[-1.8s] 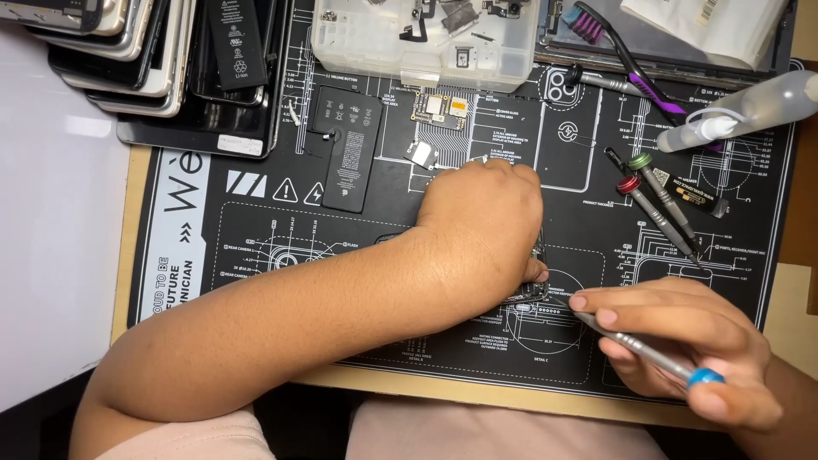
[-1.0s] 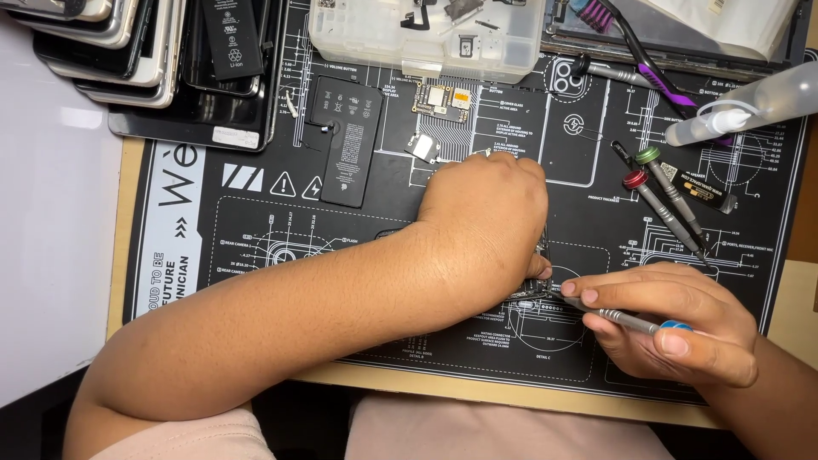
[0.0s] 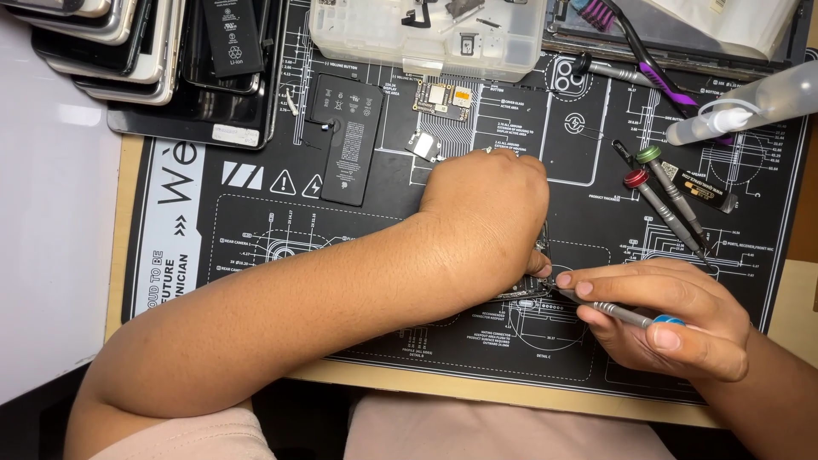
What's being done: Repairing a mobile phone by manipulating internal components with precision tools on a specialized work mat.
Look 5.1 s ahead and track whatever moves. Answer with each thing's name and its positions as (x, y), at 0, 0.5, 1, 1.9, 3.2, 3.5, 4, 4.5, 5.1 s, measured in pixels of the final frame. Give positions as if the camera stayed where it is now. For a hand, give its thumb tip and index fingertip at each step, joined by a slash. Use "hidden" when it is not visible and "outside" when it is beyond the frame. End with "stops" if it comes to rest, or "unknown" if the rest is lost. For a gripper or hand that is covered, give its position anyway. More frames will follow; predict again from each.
blue-capped screwdriver: (613, 310) (603, 312) (600, 312) (599, 309) (611, 306) (608, 308) (682, 301) (709, 237) (665, 173)
opened phone chassis: (525, 289) (525, 289) (525, 289) (525, 289) (525, 289) (525, 289) (525, 289) (469, 259) (464, 258)
left hand: (547, 277)/(518, 195) (553, 270)/(520, 191) (559, 267)/(517, 187) (567, 273)/(519, 194) (554, 280)/(517, 195) (553, 278)/(520, 193) (551, 279)/(517, 196) (495, 316)/(508, 234) (500, 303)/(502, 236)
right hand: (590, 306)/(655, 333) (587, 320)/(639, 336) (601, 309)/(632, 336) (590, 315)/(628, 333) (602, 313)/(653, 324) (593, 311)/(641, 326) (655, 297)/(723, 282) (679, 245)/outside (650, 172)/(670, 168)

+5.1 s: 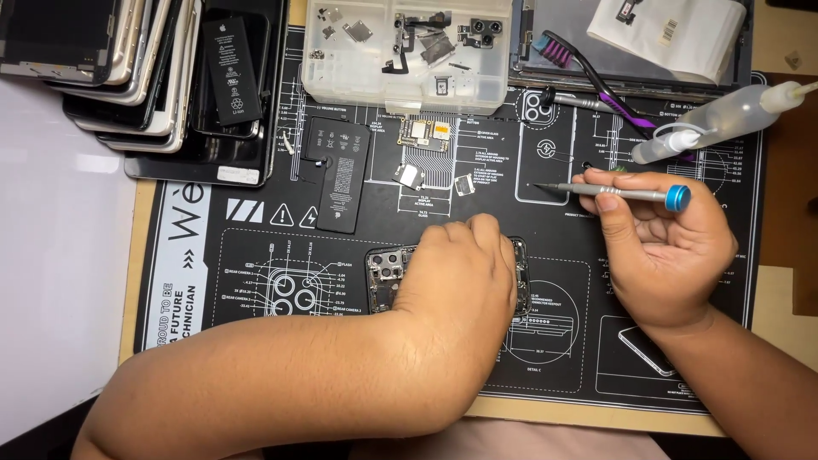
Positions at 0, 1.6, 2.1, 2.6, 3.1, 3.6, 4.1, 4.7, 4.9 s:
blue-capped screwdriver: (616, 193) (617, 188) (613, 188) (620, 206) (604, 285) (593, 291) (584, 289) (586, 317) (586, 317)
left hand: (483, 319)/(482, 256) (488, 330)/(483, 262) (487, 322)/(482, 260) (500, 344)/(490, 262) (490, 330)/(488, 251) (489, 346)/(489, 256) stops
right hand: (603, 192)/(620, 188) (607, 196)/(677, 148) (605, 196)/(673, 148) (614, 213)/(695, 171) (600, 291)/(682, 276) (587, 294)/(642, 284) (576, 291)/(627, 282) (578, 316)/(629, 314) (577, 317)/(627, 317)

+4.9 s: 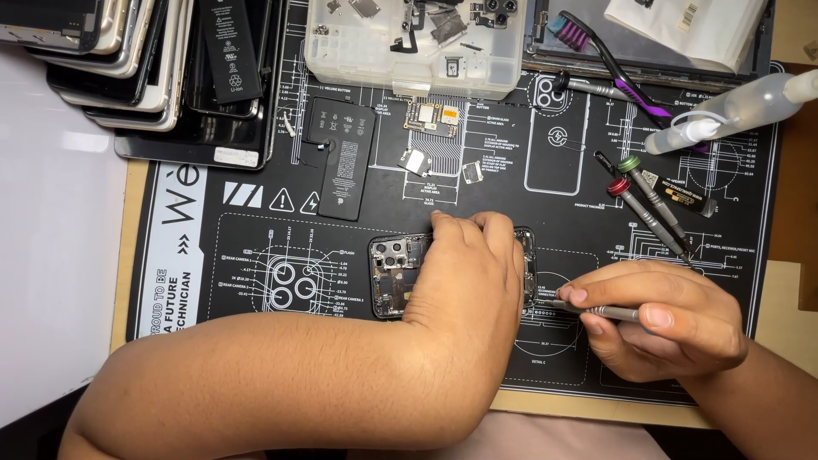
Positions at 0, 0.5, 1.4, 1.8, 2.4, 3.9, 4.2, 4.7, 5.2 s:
blue-capped screwdriver: (603, 310) (594, 310) (580, 327) (578, 326) (577, 323) (619, 298) (629, 274) (645, 228) (631, 208)
left hand: (498, 333)/(497, 251) (501, 331)/(494, 249) (504, 324)/(496, 248) (503, 332)/(496, 249) (499, 335)/(497, 252) (510, 379)/(515, 300) (515, 380)/(516, 300) (519, 340)/(521, 267) (487, 331)/(497, 262)
right hand: (591, 310)/(649, 311) (583, 311)/(635, 312) (578, 326)/(603, 346) (572, 328)/(602, 346) (575, 328)/(604, 345) (612, 297)/(689, 312) (615, 278)/(717, 275) (623, 226)/(645, 219) (615, 210)/(631, 201)

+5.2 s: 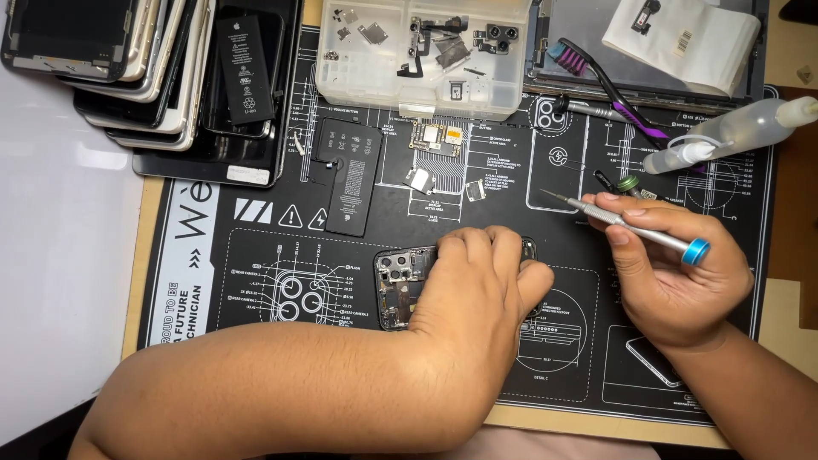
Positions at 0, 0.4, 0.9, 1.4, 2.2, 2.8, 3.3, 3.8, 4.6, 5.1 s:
blue-capped screwdriver: (629, 226) (636, 225) (644, 227) (651, 225) (649, 239) (646, 244) (664, 258) (655, 282) (569, 304) (568, 302)
opened phone chassis: (447, 285) (454, 282) (464, 289) stops
small silver speaker module: (421, 180) (421, 180) (421, 180) (421, 180) hidden hidden (531, 253) stops
left hand: (489, 345)/(499, 277) (508, 344)/(519, 260) (509, 369)/(533, 267) (492, 266)/(484, 248) (380, 188)/(410, 193) (407, 191)/(438, 202) (518, 236)/(537, 243) (514, 236)/(524, 253) (513, 239)/(524, 251) (514, 248)/(524, 245)
right hand: (613, 228)/(629, 220) (618, 225)/(640, 214) (624, 227)/(648, 213) (637, 232)/(746, 192) (639, 247)/(728, 218) (635, 251)/(726, 221) (656, 263)/(757, 238) (632, 281)/(664, 249) (553, 285)/(538, 268) (548, 284)/(538, 265)

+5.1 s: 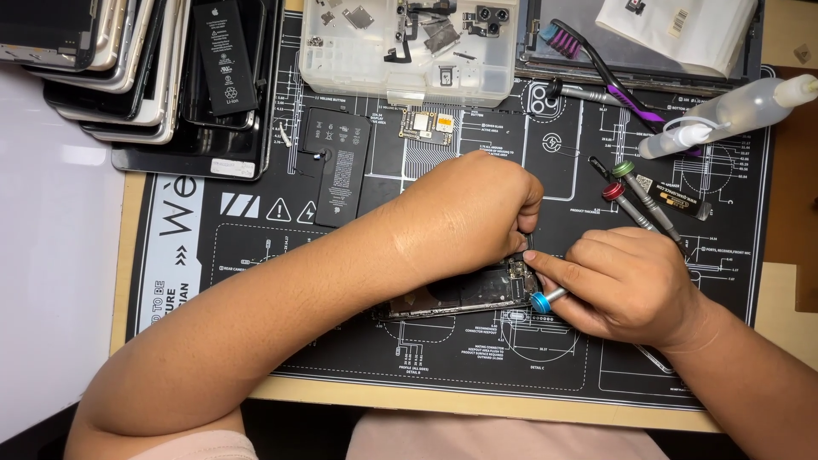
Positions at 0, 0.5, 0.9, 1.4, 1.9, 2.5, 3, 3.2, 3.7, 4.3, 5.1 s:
left hand: (507, 238)/(517, 235) (496, 240)/(520, 237) (492, 238)/(520, 236) (493, 241)/(521, 235) (492, 242)/(520, 236) (503, 244)/(518, 241) (500, 241)/(511, 233) (502, 239)/(511, 235) (518, 253)/(513, 238) (504, 242)/(521, 236) (494, 251)/(522, 239)

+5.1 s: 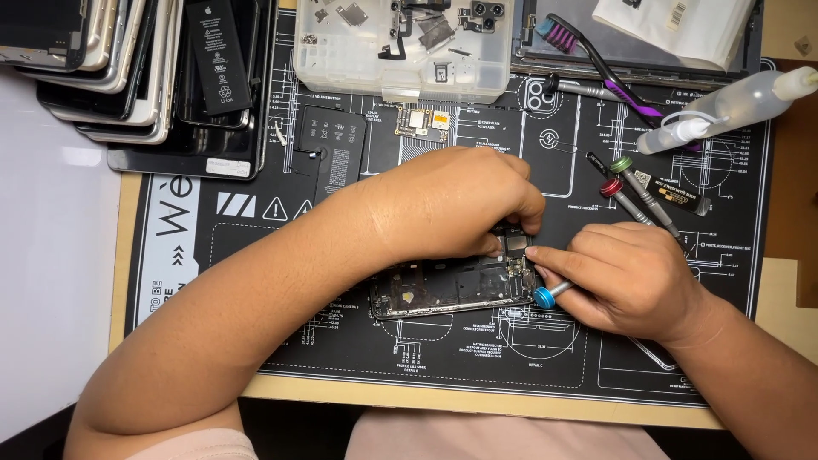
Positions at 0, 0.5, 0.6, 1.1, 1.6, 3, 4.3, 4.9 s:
blue-capped screwdriver: (564, 286) (591, 250) (590, 239) (588, 242) (573, 229) stops
green-capped screwdriver: (648, 199) (648, 199) (648, 199) (648, 199) (644, 200) (591, 283) (529, 279) (528, 277)
small silver speaker module: (515, 240) (526, 248) (530, 250) (523, 241) (516, 231) stops
left hand: (491, 249)/(520, 236) (513, 250)/(516, 243) (521, 245)/(516, 243) (521, 258)/(519, 257) (500, 228)/(515, 228) stops
right hand: (546, 266)/(534, 252) (588, 245)/(580, 240) (586, 234)/(578, 225) (576, 228)/(569, 215) (643, 193)/(645, 169) (587, 293)/(684, 299) (545, 284)/(576, 277) (544, 285)/(583, 277)

